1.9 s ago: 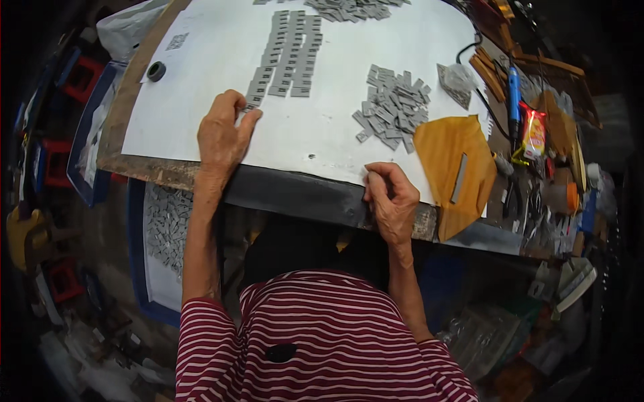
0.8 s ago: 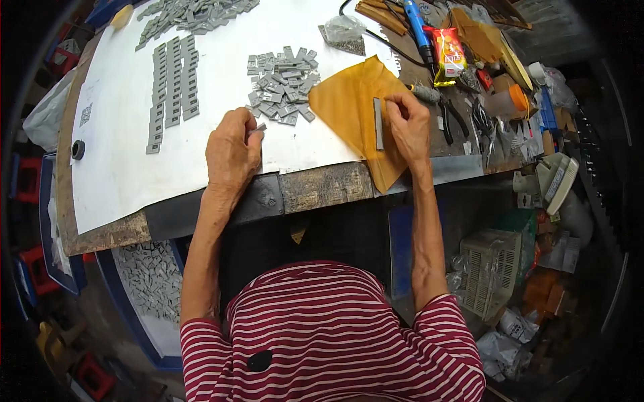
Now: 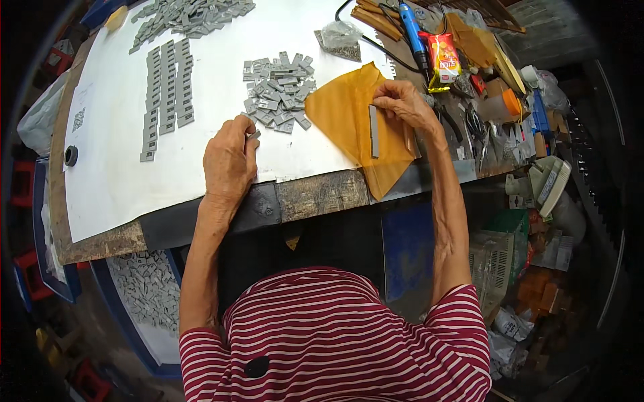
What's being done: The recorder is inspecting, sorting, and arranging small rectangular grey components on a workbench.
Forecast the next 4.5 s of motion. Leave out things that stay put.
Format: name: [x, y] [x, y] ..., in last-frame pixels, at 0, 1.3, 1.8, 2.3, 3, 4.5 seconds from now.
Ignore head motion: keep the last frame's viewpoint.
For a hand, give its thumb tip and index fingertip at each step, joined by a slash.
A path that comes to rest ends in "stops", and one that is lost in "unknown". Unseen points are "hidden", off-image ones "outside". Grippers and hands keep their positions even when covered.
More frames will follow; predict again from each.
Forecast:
small grey rectangular component: [254, 136] [251, 133] [250, 131] [243, 127] [258, 136] [279, 155]
tiny metal clip: hidden hidden hidden [381, 110] [302, 137] [293, 153]
left hand: [252, 141]/[249, 131] [249, 140]/[249, 127] [249, 141]/[252, 122] [241, 134]/[242, 121] [261, 141]/[262, 131] [270, 151]/[275, 146]
right hand: [376, 100]/[379, 102] [374, 99]/[378, 99] [384, 98]/[388, 97] [385, 104]/[386, 103] [310, 135]/[305, 134] [301, 153]/[297, 146]

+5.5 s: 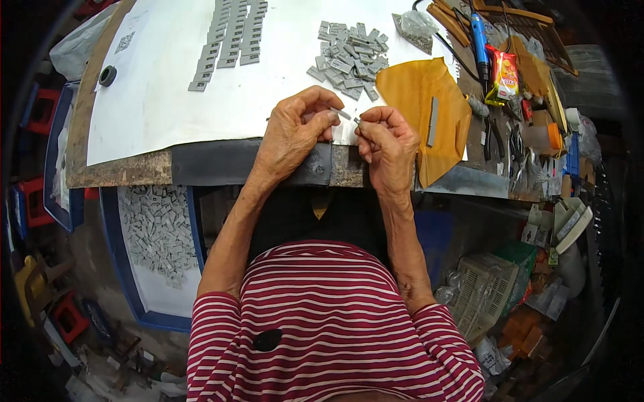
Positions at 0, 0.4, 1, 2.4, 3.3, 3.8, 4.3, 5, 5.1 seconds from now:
small grey rectangular component: [340, 113] [344, 120] [343, 121] [339, 121] [344, 120] [335, 114] [216, 100] [194, 99] [195, 99]
left hand: [334, 115]/[340, 110] [336, 119]/[340, 113] [337, 123]/[341, 115] [335, 121]/[340, 114] [340, 127]/[342, 113] [332, 122]/[328, 109] [217, 107]/[211, 98] [190, 104]/[187, 96] [189, 103]/[186, 96]
right hand: [365, 123]/[365, 118] [361, 125]/[361, 121] [356, 125]/[356, 122] [355, 120]/[353, 119] [361, 115]/[357, 116] [367, 113]/[355, 109] [360, 126]/[350, 123] [357, 132]/[347, 129] [357, 133]/[347, 130]

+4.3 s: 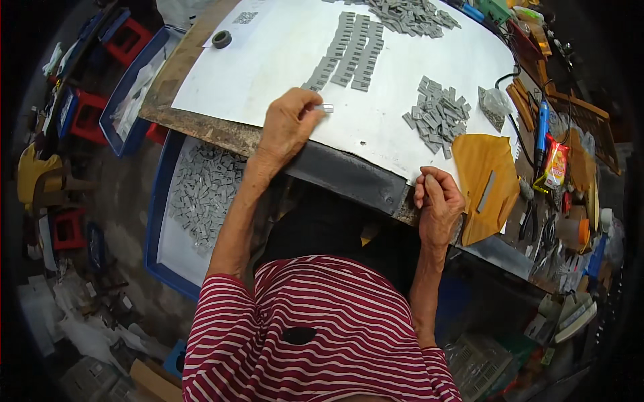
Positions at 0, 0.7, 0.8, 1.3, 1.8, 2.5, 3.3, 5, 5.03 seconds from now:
small grey rectangular component: [322, 108] [300, 98] [300, 98] stops
small grey rectangular component: [409, 121] [409, 121] [409, 121] [409, 121] [409, 121] [401, 120] [406, 134] [413, 129] [412, 129]
left hand: [321, 114]/[318, 104] [295, 101]/[294, 92] [295, 100]/[293, 92] [299, 96]/[297, 91] [358, 113]/[364, 108] [400, 123]/[399, 115] [400, 134]/[404, 128] [407, 134]/[406, 128] [407, 134]/[406, 128]
right hand: [431, 176]/[424, 170] [427, 180]/[419, 175] [427, 180]/[419, 175] [427, 182]/[420, 176] [431, 187]/[425, 180] [462, 219]/[458, 210] [496, 173]/[498, 171] [498, 176]/[499, 177] [498, 176]/[499, 177]

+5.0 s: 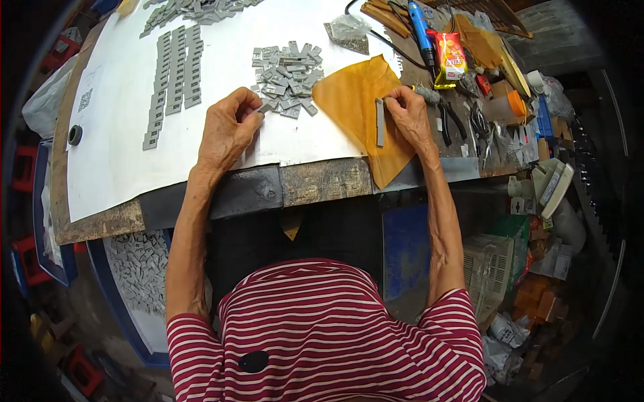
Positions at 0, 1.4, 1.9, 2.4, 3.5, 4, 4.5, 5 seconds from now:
small grey rectangular component: [263, 109] [295, 125] [295, 128] [295, 133] [292, 127] stops
tiny metal clip: [380, 100] [331, 138] [312, 138] hidden [296, 129] stops
left hand: [259, 117]/[257, 112] [294, 133]/[298, 117] [298, 137]/[295, 122] [289, 125]/[289, 126] [286, 123]/[286, 125] [283, 123]/[285, 122] [283, 127]/[290, 120] [284, 126]/[290, 121]
right hand: [390, 98]/[392, 99] [337, 138]/[333, 136] [318, 138]/[315, 135] unknown

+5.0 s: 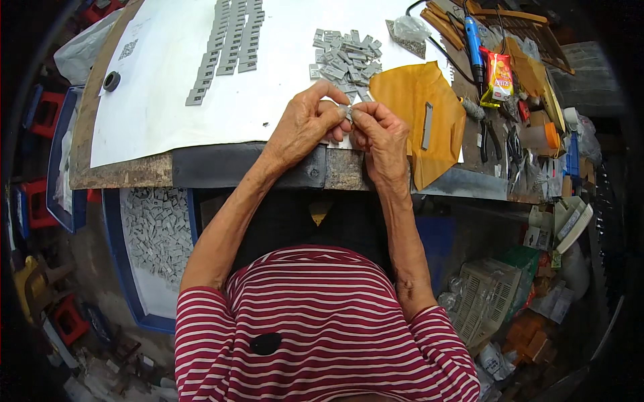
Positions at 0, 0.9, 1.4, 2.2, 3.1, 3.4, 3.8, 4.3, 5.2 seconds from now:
small grey rectangular component: [345, 112] [350, 113] [333, 114] [233, 94] [230, 78] [228, 79] stops
left hand: [339, 110]/[345, 106] [343, 119]/[344, 107] [326, 120]/[327, 107] [232, 100]/[228, 95] [227, 82]/[227, 77] [239, 80]/[242, 73] [308, 72]/[312, 62] [308, 79]/[307, 67] [313, 76]/[315, 66]
right hand: [355, 113]/[351, 112] [366, 113]/[358, 109] [343, 119]/[343, 110] [330, 122]/[330, 114] [331, 125]/[330, 116] [329, 123]/[327, 113] [342, 124]/[339, 114] [391, 143]/[391, 133] [431, 108]/[433, 105]

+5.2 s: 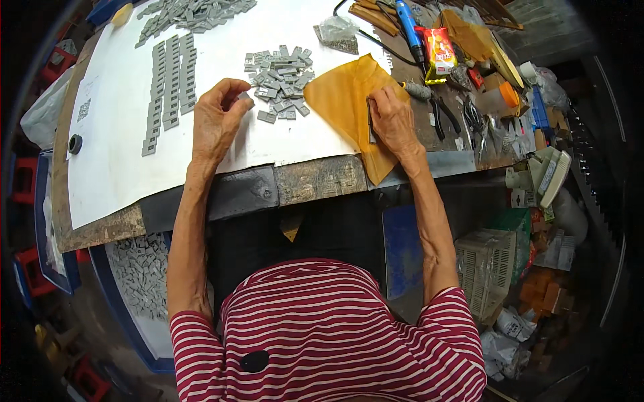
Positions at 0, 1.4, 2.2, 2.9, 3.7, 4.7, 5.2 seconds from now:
small grey rectangular component: [243, 97] [257, 112] [277, 129] [282, 135] [279, 133] [284, 134] [276, 136]
tiny metal clip: hidden [353, 111] [292, 132] [293, 133] [286, 135] hidden hidden
left hand: [248, 101]/[249, 91] [258, 103]/[258, 100] [272, 131]/[276, 123] [279, 135]/[281, 129] [276, 134]/[281, 126] [281, 139]/[279, 128] [276, 140]/[271, 130]
right hand: [374, 101]/[375, 97] [360, 112]/[356, 114] [298, 127]/[295, 132] [298, 129]/[295, 128] [291, 132]/[292, 132] [299, 124]/[294, 127] [300, 124]/[292, 128]

